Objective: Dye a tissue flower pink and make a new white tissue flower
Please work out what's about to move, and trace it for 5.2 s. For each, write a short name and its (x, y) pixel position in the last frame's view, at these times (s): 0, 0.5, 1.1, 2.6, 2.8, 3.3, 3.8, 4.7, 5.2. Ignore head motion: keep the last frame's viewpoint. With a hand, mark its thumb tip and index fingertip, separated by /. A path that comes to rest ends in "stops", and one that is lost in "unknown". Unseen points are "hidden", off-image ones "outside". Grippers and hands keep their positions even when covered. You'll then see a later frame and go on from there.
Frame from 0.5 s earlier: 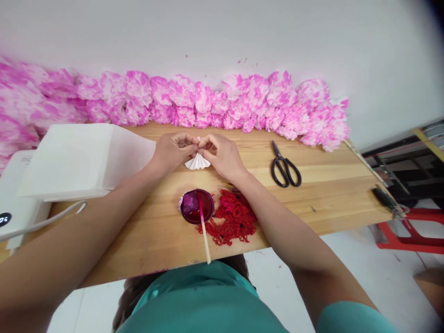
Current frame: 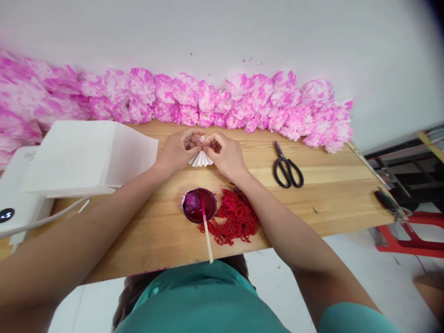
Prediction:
white pleated tissue flower: (202, 154) (201, 152) (203, 150) (203, 147) (202, 147) (195, 148) (214, 133) (212, 135) (207, 138)
left hand: (203, 148)/(206, 136) (203, 147)/(203, 134) (201, 146)/(200, 148) (191, 150)/(190, 154) (192, 148)/(192, 155) (185, 134)/(193, 127) (202, 136)/(204, 142) (200, 139)/(203, 138) (203, 142)/(198, 151)
right hand: (205, 148)/(202, 147) (205, 146)/(201, 148) (206, 144)/(206, 149) (211, 145)/(208, 147) (212, 143)/(206, 141) (205, 145)/(202, 147) (211, 136)/(211, 135) (211, 134)/(211, 134) (212, 140)/(204, 119)

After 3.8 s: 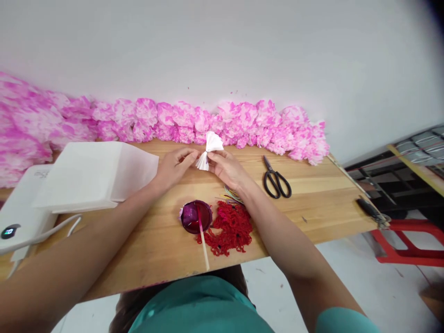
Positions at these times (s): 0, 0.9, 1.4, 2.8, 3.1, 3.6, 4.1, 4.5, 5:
white pleated tissue flower: (209, 151) (207, 152) (203, 154) (197, 158) (197, 157) (197, 160) stops
left hand: (198, 153)/(200, 158) (196, 156)/(199, 155) (199, 159)/(195, 166) (196, 159)/(197, 160) (196, 158)/(193, 164) (197, 162)/(195, 165) (196, 159)/(190, 168) (202, 160)/(201, 151) (195, 159)/(198, 158)
right hand: (206, 153)/(206, 152) (206, 152)/(206, 151) (207, 156)/(200, 139) (201, 160)/(198, 153) (205, 157)/(198, 151) (200, 161)/(198, 160) (208, 158)/(208, 160) (208, 154)/(204, 155) (218, 152)/(211, 150)

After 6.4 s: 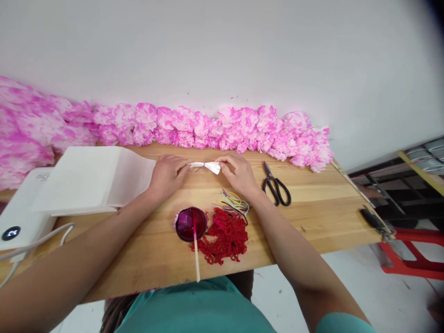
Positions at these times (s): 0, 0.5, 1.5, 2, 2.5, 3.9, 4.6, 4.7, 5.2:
left hand: (190, 164)/(194, 167) (195, 165)/(198, 160) (192, 158)/(192, 149) (195, 166)/(196, 152) (193, 166)/(196, 155) (195, 163)/(190, 174) (204, 173)/(206, 169) (202, 171)/(204, 170) (196, 165)/(198, 165)
right hand: (220, 163)/(215, 163) (212, 168)/(206, 166) (214, 167)/(210, 166) (214, 167)/(209, 165) (206, 174)/(206, 175) (214, 165)/(213, 166) (208, 172)/(204, 169) (209, 171)/(205, 169) (220, 160)/(215, 165)

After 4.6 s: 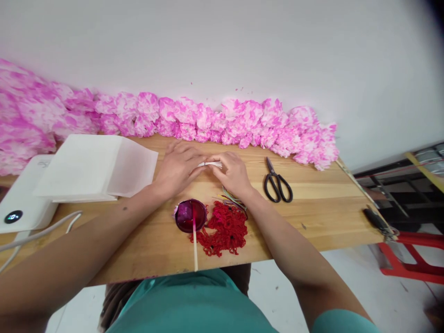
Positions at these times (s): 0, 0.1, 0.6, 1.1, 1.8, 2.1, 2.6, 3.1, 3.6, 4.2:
white pleated tissue flower: (207, 164) (209, 164) (204, 157) (207, 159) (210, 154) (207, 156) (204, 155) stops
left hand: (205, 166)/(207, 162) (203, 164)/(205, 164) (197, 158)/(199, 158) (200, 159)/(203, 156) (207, 163)/(209, 168) (204, 163)/(202, 172) (199, 157)/(200, 166) (203, 158)/(203, 169) (204, 162)/(202, 171) (206, 159)/(203, 171)
right hand: (210, 165)/(205, 163) (210, 164)/(206, 162) (221, 153)/(217, 158) (219, 155)/(215, 161) (212, 161)/(207, 163) (210, 164)/(204, 165) (219, 153)/(216, 156) (212, 160)/(209, 165) (217, 154)/(215, 161) (209, 163)/(208, 167)

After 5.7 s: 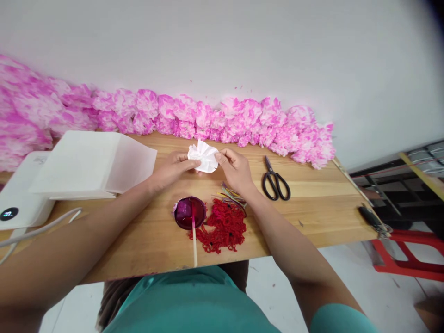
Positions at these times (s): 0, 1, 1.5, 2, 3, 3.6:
white pleated tissue flower: (204, 156) (206, 158) (207, 158) (215, 152) (207, 160) (208, 163)
left hand: (202, 163)/(199, 173) (201, 160)/(199, 171) (208, 165)/(203, 171) (203, 160)/(197, 169) (205, 160)/(194, 173) (205, 164)/(189, 174)
right hand: (216, 153)/(217, 163) (215, 151)/(216, 167) (210, 158)/(220, 170) (219, 150)/(228, 164) (210, 157)/(214, 168) (209, 157)/(210, 165)

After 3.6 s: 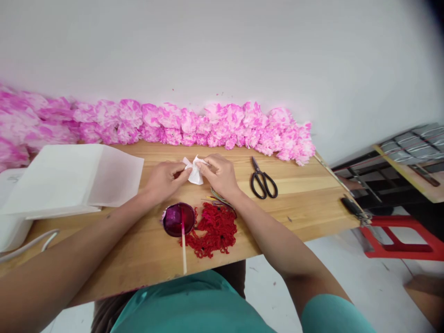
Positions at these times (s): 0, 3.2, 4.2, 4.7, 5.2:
white pleated tissue flower: (195, 168) (199, 164) stops
right hand: (196, 162)/(198, 169) (204, 156)/(206, 166) (209, 154)/(211, 164) stops

